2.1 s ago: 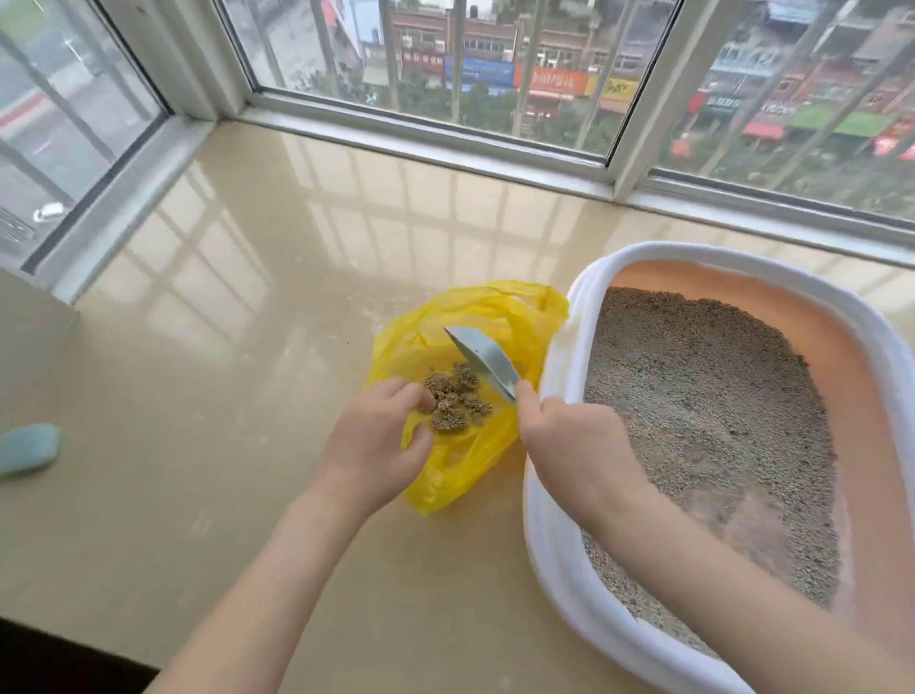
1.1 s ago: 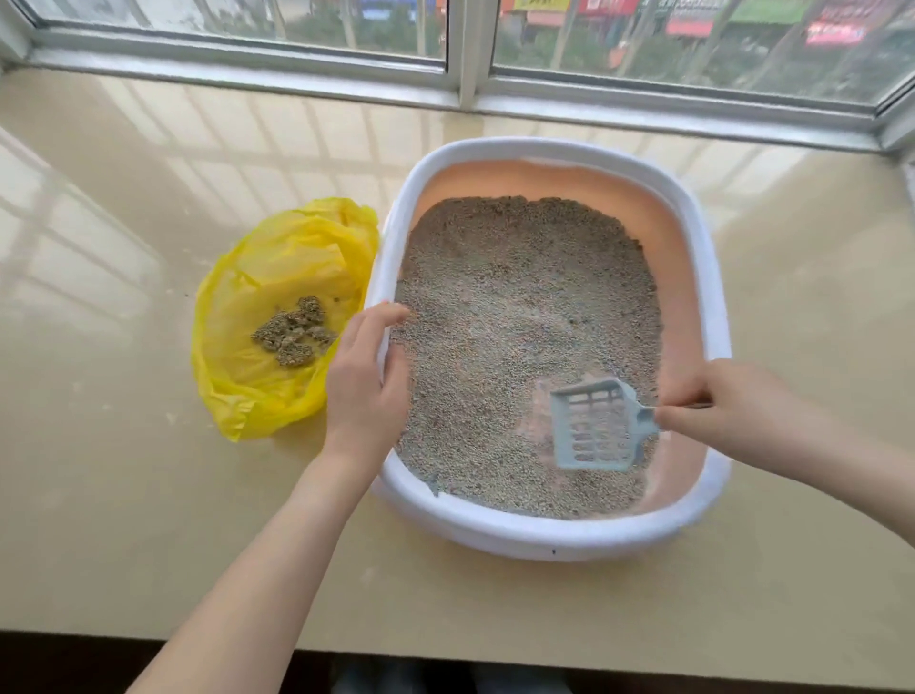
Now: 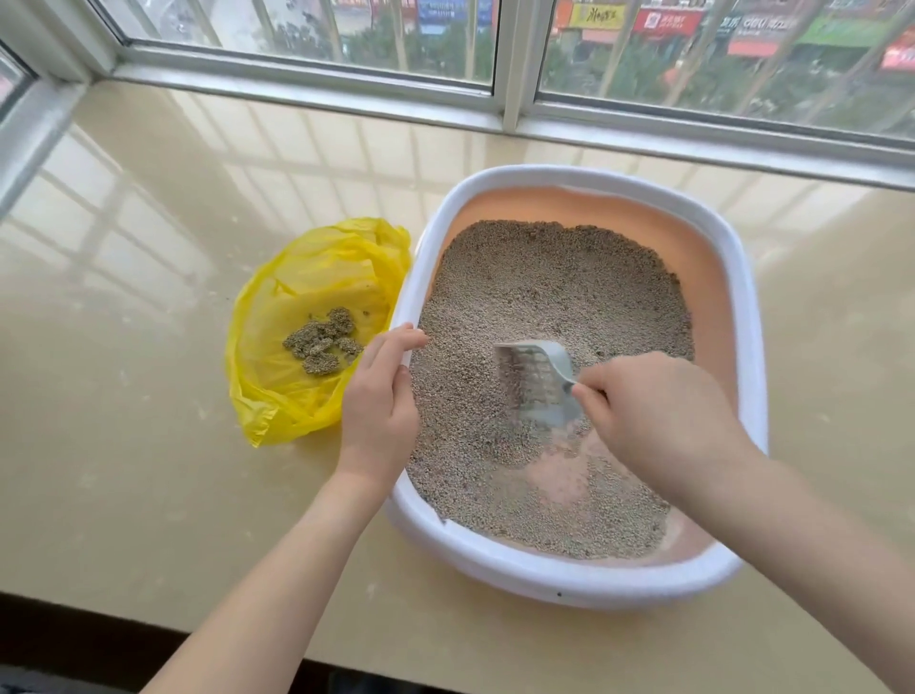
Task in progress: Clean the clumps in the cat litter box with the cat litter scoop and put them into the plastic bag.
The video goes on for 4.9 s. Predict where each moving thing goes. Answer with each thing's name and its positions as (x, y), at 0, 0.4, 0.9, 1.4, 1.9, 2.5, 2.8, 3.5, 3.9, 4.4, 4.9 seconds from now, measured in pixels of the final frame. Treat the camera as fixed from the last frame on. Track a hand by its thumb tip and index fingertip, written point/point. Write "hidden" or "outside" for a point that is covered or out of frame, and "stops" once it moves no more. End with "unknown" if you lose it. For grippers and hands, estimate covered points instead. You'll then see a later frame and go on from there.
light blue litter scoop: (545, 382) (462, 351) (467, 293) (560, 360) (473, 380) (503, 387) (510, 392) (476, 347) (316, 314) (301, 305) (581, 307)
left hand: (391, 368)/(420, 339) (393, 366)/(421, 342) (393, 366)/(421, 340) (394, 366)/(422, 342) (394, 368)/(423, 343) (393, 366)/(424, 343) (394, 367)/(423, 343) (365, 347)/(384, 320) (207, 339)/(224, 310) (198, 351)/(216, 324) (380, 338)/(400, 305)
right hand: (581, 372)/(605, 407) (520, 360)/(482, 342) (513, 298)/(489, 280) (604, 356)/(607, 383) (508, 381)/(506, 401) (563, 398)/(560, 430) (577, 404)/(574, 441) (545, 372)/(547, 411) (399, 363)/(386, 359) (368, 337)/(363, 346) (604, 368)/(586, 366)

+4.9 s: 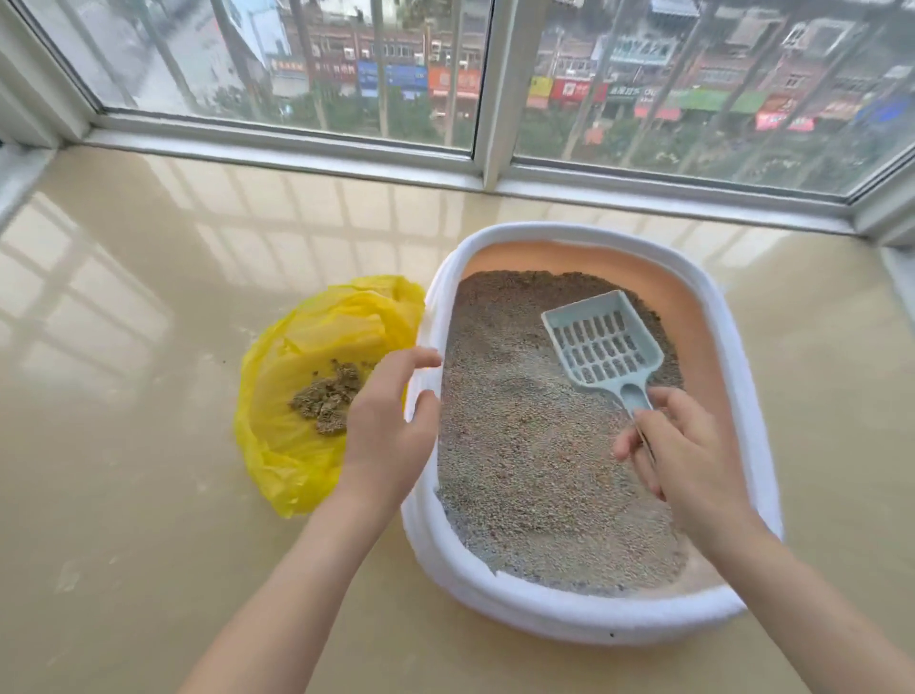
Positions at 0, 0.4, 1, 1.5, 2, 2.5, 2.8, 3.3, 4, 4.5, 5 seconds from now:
light blue litter scoop: (609, 351) (564, 327) (584, 310) (497, 339) (655, 373) (490, 387) (626, 413) (493, 416) (499, 451) (638, 504) (597, 532)
left hand: (423, 393)/(438, 359) (441, 370)/(458, 331) stops
right hand: (637, 405)/(621, 405) (607, 340)/(611, 373) (620, 302)/(635, 325) (537, 336)/(566, 361) (700, 359)/(741, 375) (529, 379)/(559, 400) (676, 404)/(711, 418) (535, 409)/(564, 432) (542, 443)/(564, 464) (698, 502)/(710, 516) (646, 518)/(657, 530)

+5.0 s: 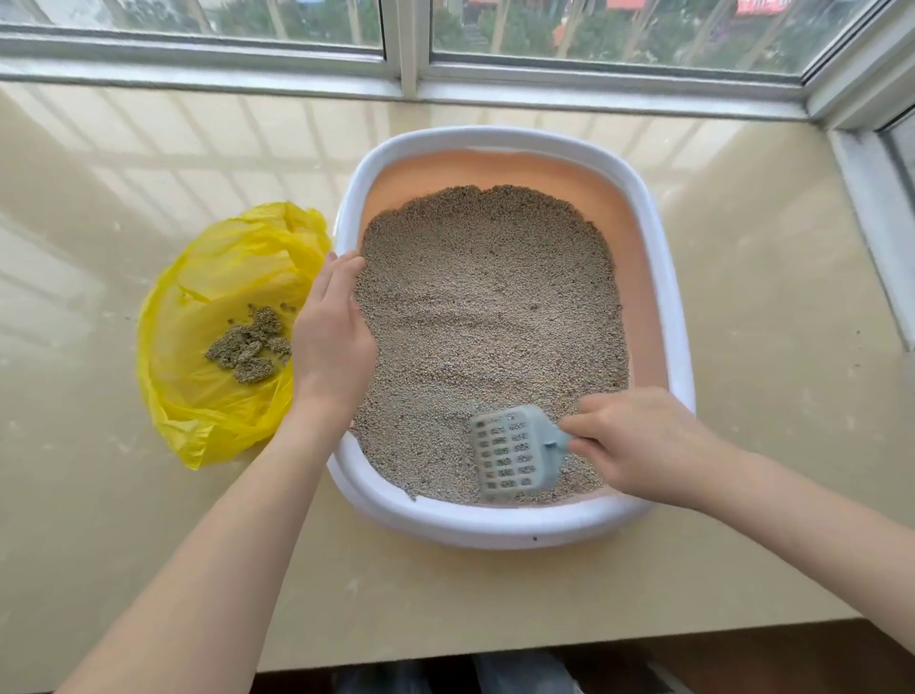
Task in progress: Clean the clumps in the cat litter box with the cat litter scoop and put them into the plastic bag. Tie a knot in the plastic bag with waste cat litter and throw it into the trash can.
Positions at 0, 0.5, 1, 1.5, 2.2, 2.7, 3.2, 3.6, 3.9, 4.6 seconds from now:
light blue litter scoop: (525, 448) (505, 370) (572, 390) (588, 416) (575, 419) (582, 423) (590, 426) stops
yellow plastic bag: (232, 332) (232, 332) (232, 332) (232, 332) (232, 332) (232, 332) (182, 332) outside hidden hidden
left hand: (340, 306)/(358, 261) (342, 305)/(360, 263) (344, 305)/(360, 263) (348, 300)/(362, 261) (350, 313)/(361, 264) (249, 451)/(236, 368) (64, 427)/(86, 397) unknown
right hand: (558, 430)/(573, 440) (548, 364)/(573, 387) (613, 393)/(633, 419) (639, 424)/(649, 438) (589, 421)/(592, 398) (255, 249)/(255, 158) (201, 176)/(190, 148) unknown

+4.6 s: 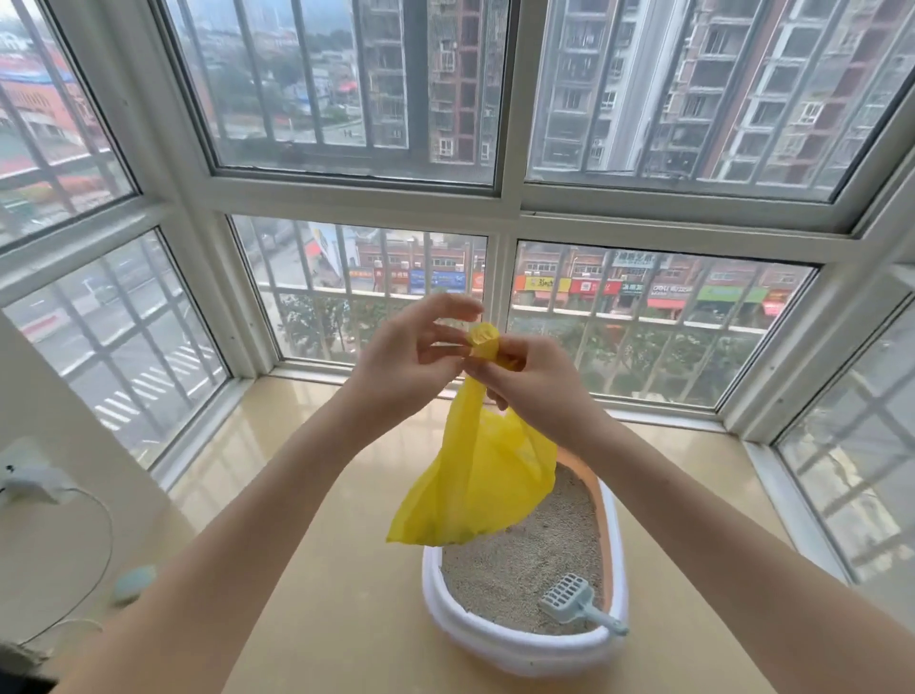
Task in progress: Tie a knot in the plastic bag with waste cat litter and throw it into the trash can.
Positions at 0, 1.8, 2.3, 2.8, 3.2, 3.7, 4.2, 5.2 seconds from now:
yellow plastic bag: (476, 465) (576, 459) (525, 474) (516, 466) (515, 546) (508, 548) (521, 549) (526, 530)
left hand: (461, 359)/(479, 314) (577, 421)/(596, 419) (599, 377)/(596, 395) (504, 428)/(502, 426) (515, 512)/(504, 475) (496, 503)/(498, 500) (505, 509)/(527, 506) (526, 470)/(545, 439)
right hand: (464, 359)/(470, 377) (561, 402)/(569, 406) unknown

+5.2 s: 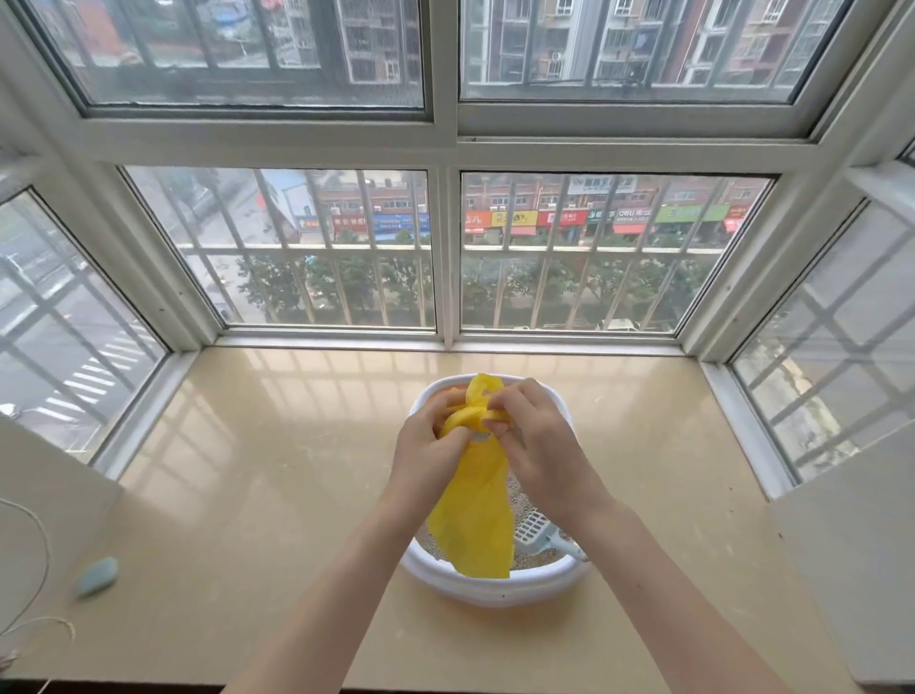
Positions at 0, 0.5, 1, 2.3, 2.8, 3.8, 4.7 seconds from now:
yellow plastic bag: (475, 494) (507, 453) (525, 402) (548, 454) outside outside outside
left hand: (469, 433)/(487, 398) (493, 379)/(506, 390) (475, 357)/(484, 354) (564, 491)/(572, 461) outside/(746, 673) outside outside
right hand: (490, 417)/(487, 410) (548, 352)/(542, 366) (587, 362)/(605, 373) (552, 351)/(550, 397) outside outside outside

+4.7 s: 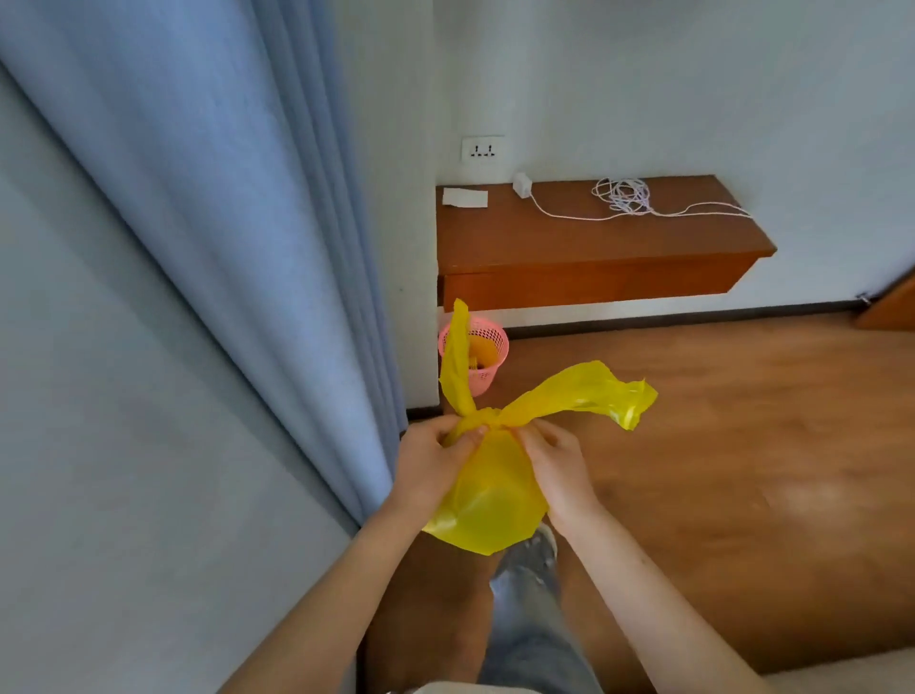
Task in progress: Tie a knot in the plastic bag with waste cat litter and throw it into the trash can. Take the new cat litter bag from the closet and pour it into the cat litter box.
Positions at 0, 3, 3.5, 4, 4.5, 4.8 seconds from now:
yellow plastic bag: (489, 475) (478, 344) (489, 339) stops
left hand: (480, 427)/(476, 450) (473, 340)/(472, 340) (495, 323)/(498, 323) (494, 222)/(505, 218) (479, 280)/(483, 264) (455, 254)/(462, 248)
right hand: (511, 422)/(498, 426) (488, 334)/(485, 338) (520, 311)/(511, 319) (555, 164)/(534, 177) (494, 181)/(483, 201) (503, 173)/(487, 193)

